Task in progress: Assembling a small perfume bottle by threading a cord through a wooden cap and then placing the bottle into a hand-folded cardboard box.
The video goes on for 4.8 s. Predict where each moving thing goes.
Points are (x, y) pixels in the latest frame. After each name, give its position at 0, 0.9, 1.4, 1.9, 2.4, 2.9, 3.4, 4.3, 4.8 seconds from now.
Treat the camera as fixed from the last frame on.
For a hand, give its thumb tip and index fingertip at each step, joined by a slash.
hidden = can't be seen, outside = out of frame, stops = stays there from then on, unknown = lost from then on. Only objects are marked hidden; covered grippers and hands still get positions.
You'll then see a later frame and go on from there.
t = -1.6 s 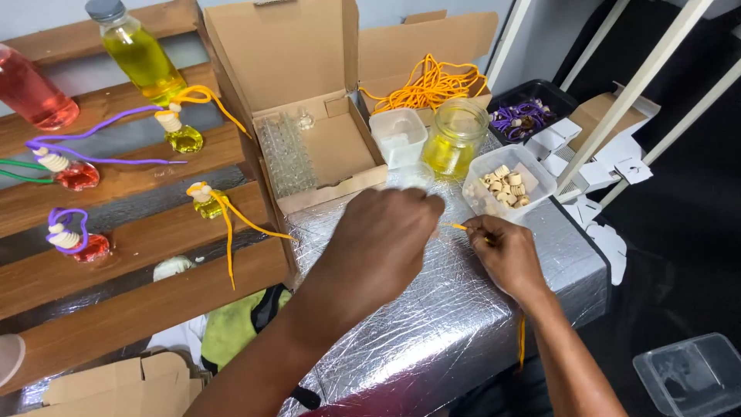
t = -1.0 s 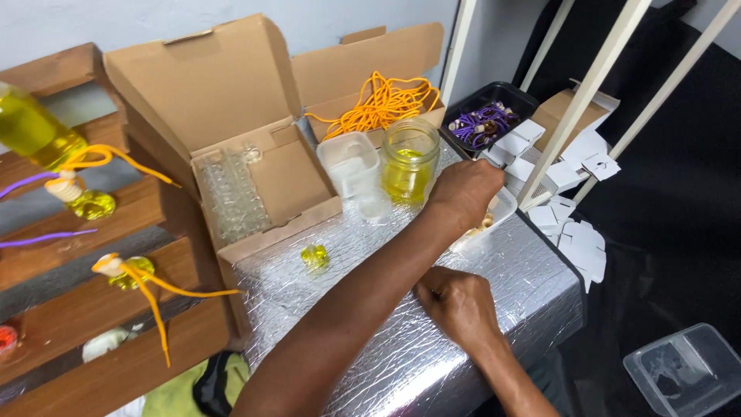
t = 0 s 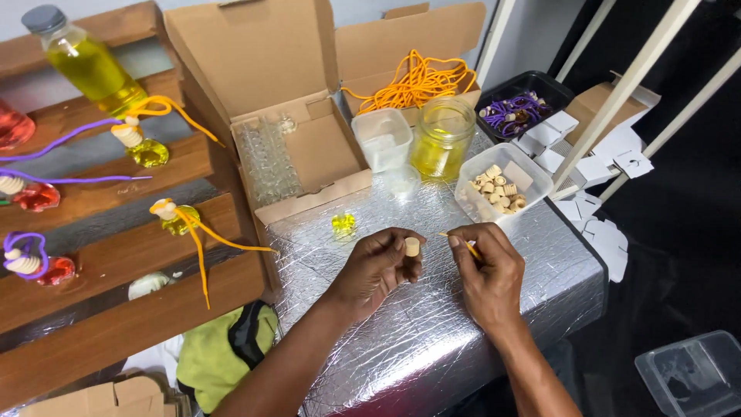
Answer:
orange cord: (472, 250) (442, 268) (444, 268) (445, 265) (436, 263) (439, 262) (436, 264) stops
left hand: (406, 239)/(421, 239) (415, 256)/(416, 242) (417, 257)/(416, 242) (416, 255)/(416, 239) (412, 255)/(406, 238) (415, 256)/(409, 240) (412, 252)/(409, 239) (414, 261)/(408, 250) (393, 250)/(399, 256)
right hand: (454, 237)/(452, 246) (428, 253)/(423, 258) (429, 251)/(426, 259) (427, 249)/(426, 258) (416, 252)/(411, 254) (419, 254)/(416, 254) (419, 254)/(417, 259) (411, 257)/(408, 244) (414, 266)/(412, 253)

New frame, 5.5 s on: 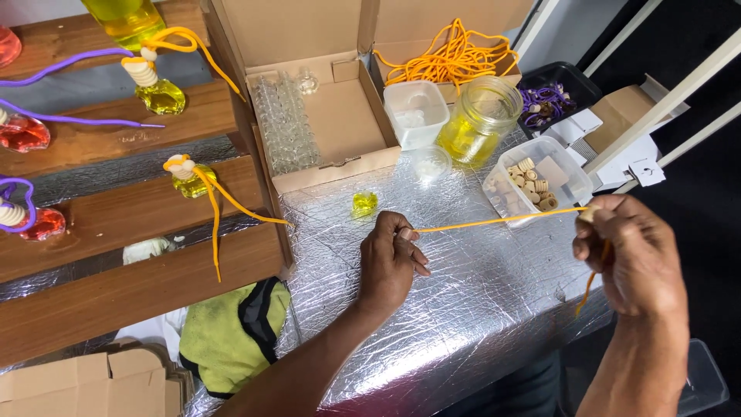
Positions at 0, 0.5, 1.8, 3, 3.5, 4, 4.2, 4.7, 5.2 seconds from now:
orange cord: (527, 217) (510, 216) (435, 216) (403, 197) (404, 201) (416, 210) (417, 212) (403, 213) (404, 215)
ribbed wooden cap: (587, 214) (554, 214) (421, 216) (385, 196) (385, 197) (403, 206) (405, 209) (357, 180) (361, 179)
left hand: (405, 228)/(411, 233) (433, 239)/(425, 237) (420, 222)/(414, 213) (391, 204)/(383, 192) (386, 203)/(380, 193) (404, 215)/(399, 202) (407, 215)/(400, 202) (364, 183)/(351, 178) (365, 183)/(355, 176)
right hand: (595, 217)/(587, 215) (557, 211)/(551, 213) (447, 258)/(445, 256) (465, 234)/(460, 236) (476, 249)/(472, 248) (399, 257)/(415, 194) (403, 245)/(397, 238) (439, 249)/(429, 272) (456, 254)/(444, 277)

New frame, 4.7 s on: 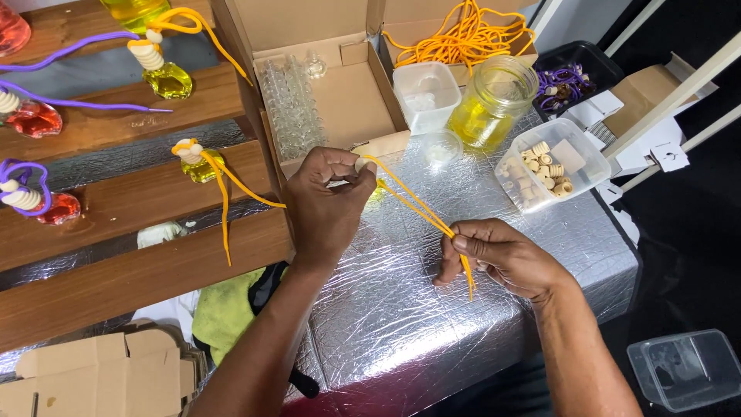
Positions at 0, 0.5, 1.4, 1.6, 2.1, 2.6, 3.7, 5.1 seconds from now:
orange cord: (411, 199) (412, 202) (435, 212) (470, 231) (444, 230) (397, 216) (406, 226) (399, 207)
ribbed wooden cap: (364, 166) (368, 165) (446, 192) (459, 192) (430, 190) (393, 173) (406, 184) (399, 187)
left hand: (371, 168)/(358, 164) (372, 169)/(362, 162) (419, 218)/(422, 184) (440, 271)/(468, 259) (380, 205)/(370, 168) (383, 200)/(376, 185) (395, 204)/(399, 183) (395, 205)/(397, 185)
right hand: (447, 236)/(437, 259) (465, 242)/(452, 264) (450, 195)/(439, 183) (466, 186)/(447, 186) (438, 180)/(421, 186) (399, 171)/(383, 160) (405, 188)/(399, 173) (410, 211)/(378, 170)

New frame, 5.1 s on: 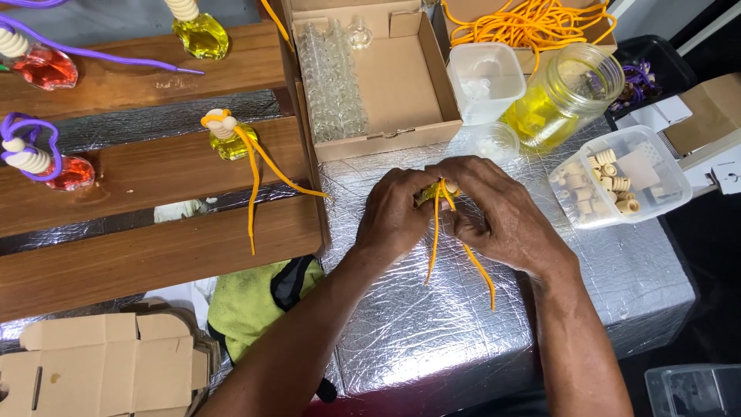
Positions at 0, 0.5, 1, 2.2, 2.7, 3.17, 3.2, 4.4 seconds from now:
orange cord: (445, 211) (432, 201) (438, 190) (458, 211) (483, 195) (479, 198) (479, 197) (442, 218)
ribbed wooden cap: (448, 188) (437, 164) (444, 165) (467, 187) (465, 182) (466, 187) (466, 188) (460, 186)
small glass bottle of yellow perfume: (427, 195) (417, 177) (425, 178) (446, 191) (445, 191) (443, 192) (443, 192) (438, 189)
left hand: (433, 203)/(438, 181) (428, 188)/(425, 169) (431, 188)/(434, 172) (454, 195)/(452, 178) (451, 196)/(452, 185) (450, 201)/(449, 186) (449, 200)/(449, 185) (432, 197)/(446, 182)
right hand: (457, 216)/(427, 166) (420, 229)/(424, 217) (433, 210)/(425, 215) (461, 209)/(463, 157) (471, 193)/(456, 173) (465, 200)/(461, 178) (468, 197)/(460, 183) (461, 200)/(452, 181)

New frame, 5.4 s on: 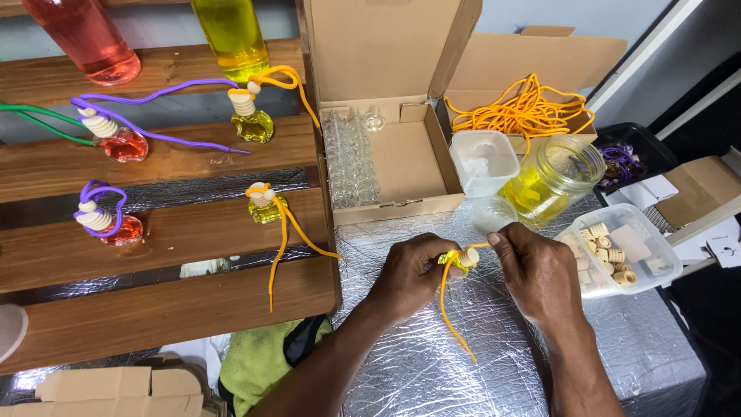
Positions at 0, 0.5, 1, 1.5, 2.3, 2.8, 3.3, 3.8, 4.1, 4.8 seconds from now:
orange cord: (446, 278) (441, 269) (443, 256) (471, 248) (455, 237) (465, 240) (474, 240) (464, 249) (466, 234) (468, 262)
ribbed wooden cap: (468, 257) (458, 240) (461, 241) (459, 241) (465, 252) (462, 257) (455, 239) (443, 236) (426, 233) (427, 227)
small glass bottle of yellow perfume: (452, 259) (449, 248) (456, 252) (451, 250) (447, 253) (449, 258) (442, 244) (431, 240) (413, 239) (416, 235)
left hand: (458, 269)/(463, 252) (454, 257)/(448, 239) (460, 259)/(457, 241) (455, 255)/(454, 242) (453, 258)/(458, 243) (450, 266)/(453, 251) (449, 253)/(445, 237) (438, 250)/(439, 234) (418, 248)/(413, 236) (464, 269)/(475, 237)
right hand: (496, 233)/(502, 253) (461, 260)/(473, 247) (477, 249)/(478, 252) (503, 250)/(499, 239) (463, 259)/(464, 242) (461, 252)/(480, 269) (467, 247)/(491, 234) (462, 264)/(454, 261) (501, 232)/(496, 245) (468, 255)/(468, 260)

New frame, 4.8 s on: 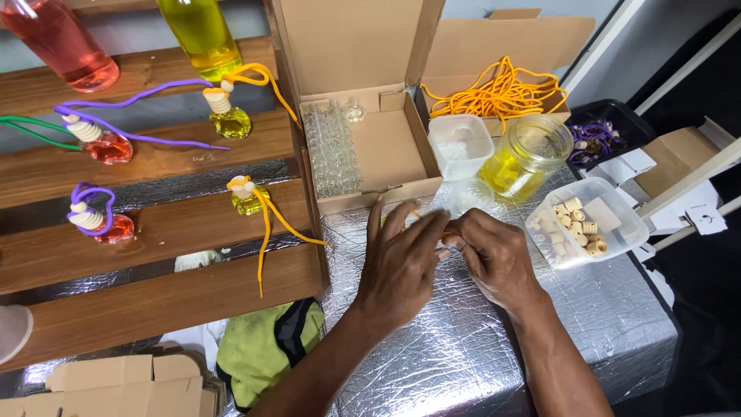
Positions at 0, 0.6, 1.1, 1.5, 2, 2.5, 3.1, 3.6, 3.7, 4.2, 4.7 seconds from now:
orange cord: (442, 241) (421, 227) (424, 224) (424, 222) (422, 220) (424, 223) (422, 226) (418, 225) stops
small wooden bead: hidden hidden hidden hidden hidden hidden hidden hidden hidden (460, 260) (453, 246)
left hand: (440, 248)/(447, 217) (436, 241)/(435, 230) (432, 233)/(433, 229) (425, 231)/(432, 227) (431, 235)/(437, 228) (435, 237)/(434, 234) (442, 244)/(442, 241) (444, 247)/(446, 244) (443, 245)/(444, 245) stops
right hand: (442, 234)/(443, 240) (441, 230)/(437, 234) (456, 228)/(449, 222) (454, 227)/(444, 222) (443, 229)/(433, 225) (587, 202)/(581, 193) (557, 223)/(534, 216) (587, 228)/(579, 233) (561, 216)/(569, 219) (468, 268)/(459, 256) (452, 252)/(451, 236)

